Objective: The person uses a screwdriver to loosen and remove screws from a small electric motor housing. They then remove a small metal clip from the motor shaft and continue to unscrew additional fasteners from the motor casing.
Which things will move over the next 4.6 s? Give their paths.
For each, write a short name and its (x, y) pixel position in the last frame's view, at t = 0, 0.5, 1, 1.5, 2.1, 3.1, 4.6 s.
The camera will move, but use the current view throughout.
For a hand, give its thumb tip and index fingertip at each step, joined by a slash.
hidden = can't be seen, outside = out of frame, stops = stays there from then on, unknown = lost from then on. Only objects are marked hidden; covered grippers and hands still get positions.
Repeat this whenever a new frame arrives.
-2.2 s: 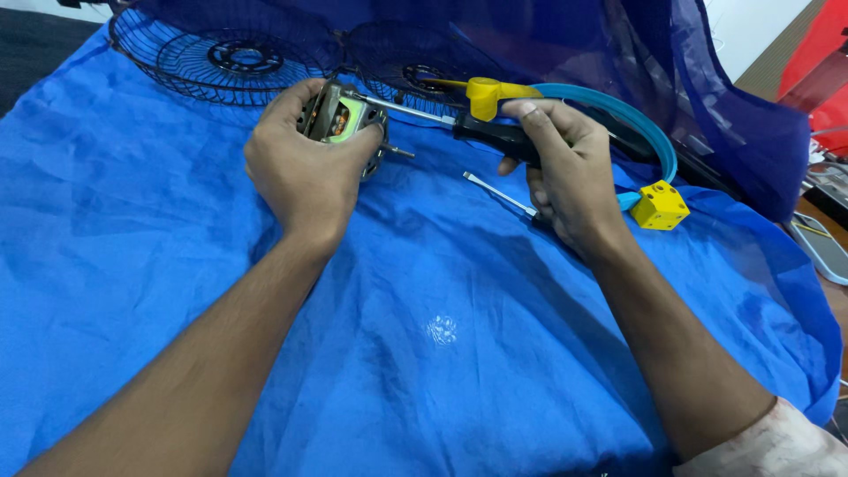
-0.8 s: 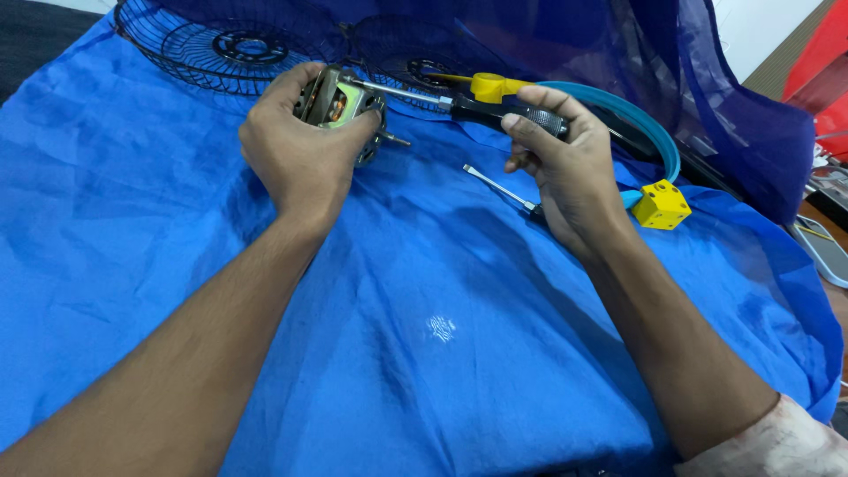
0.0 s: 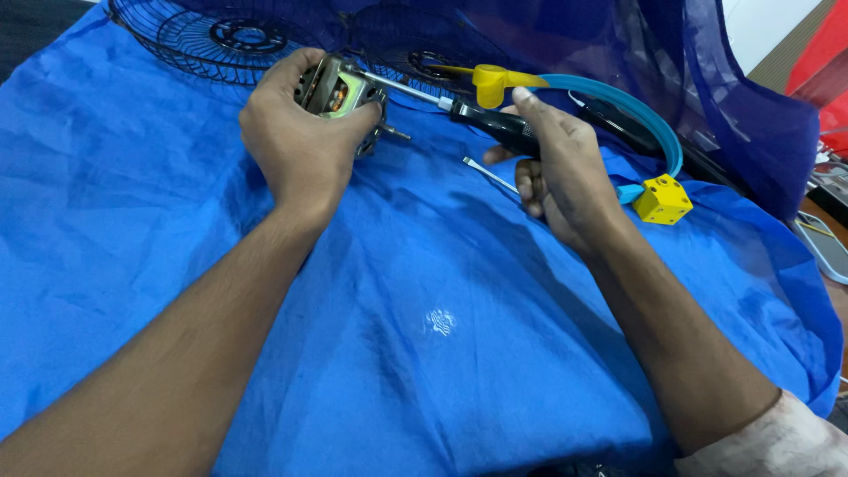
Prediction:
right hand: (516, 102)/(496, 113) (518, 106)/(495, 119) (530, 102)/(507, 99) (523, 113)/(503, 112) (537, 95)/(504, 111) (514, 130)/(511, 117) (510, 136)/(512, 117)

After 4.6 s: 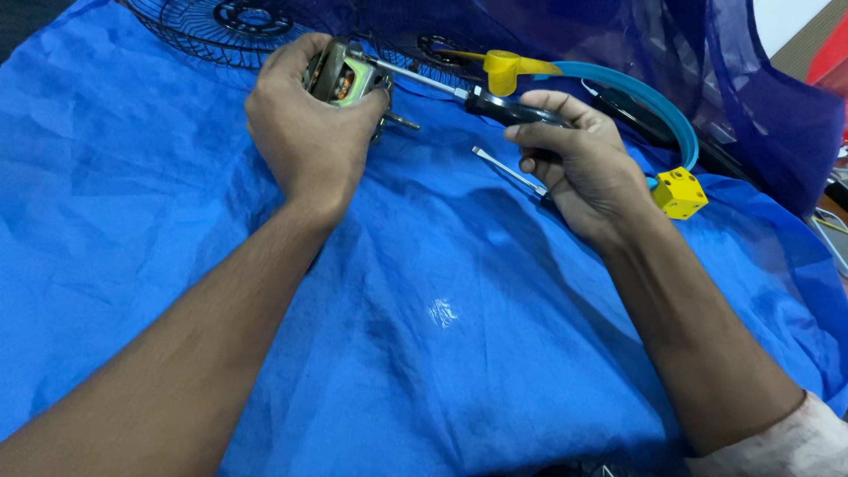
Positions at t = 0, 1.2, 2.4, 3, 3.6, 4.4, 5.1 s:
right hand: (525, 123)/(527, 104) (525, 103)/(503, 129) (525, 104)/(535, 83) (521, 103)/(530, 86) (548, 83)/(526, 134) (546, 85)/(535, 109) (540, 83)/(540, 103)

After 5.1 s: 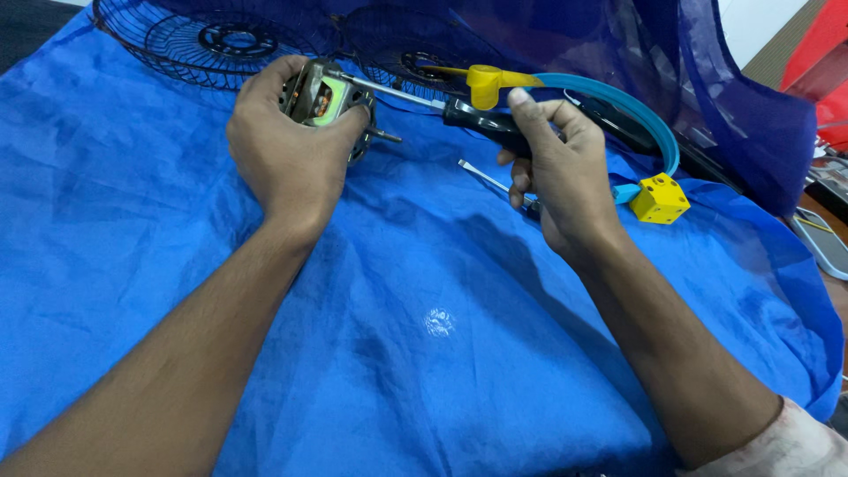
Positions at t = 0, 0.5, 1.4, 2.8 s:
right hand: (512, 99)/(514, 118) (516, 104)/(509, 129) (522, 111)/(524, 124) (514, 100)/(531, 99)

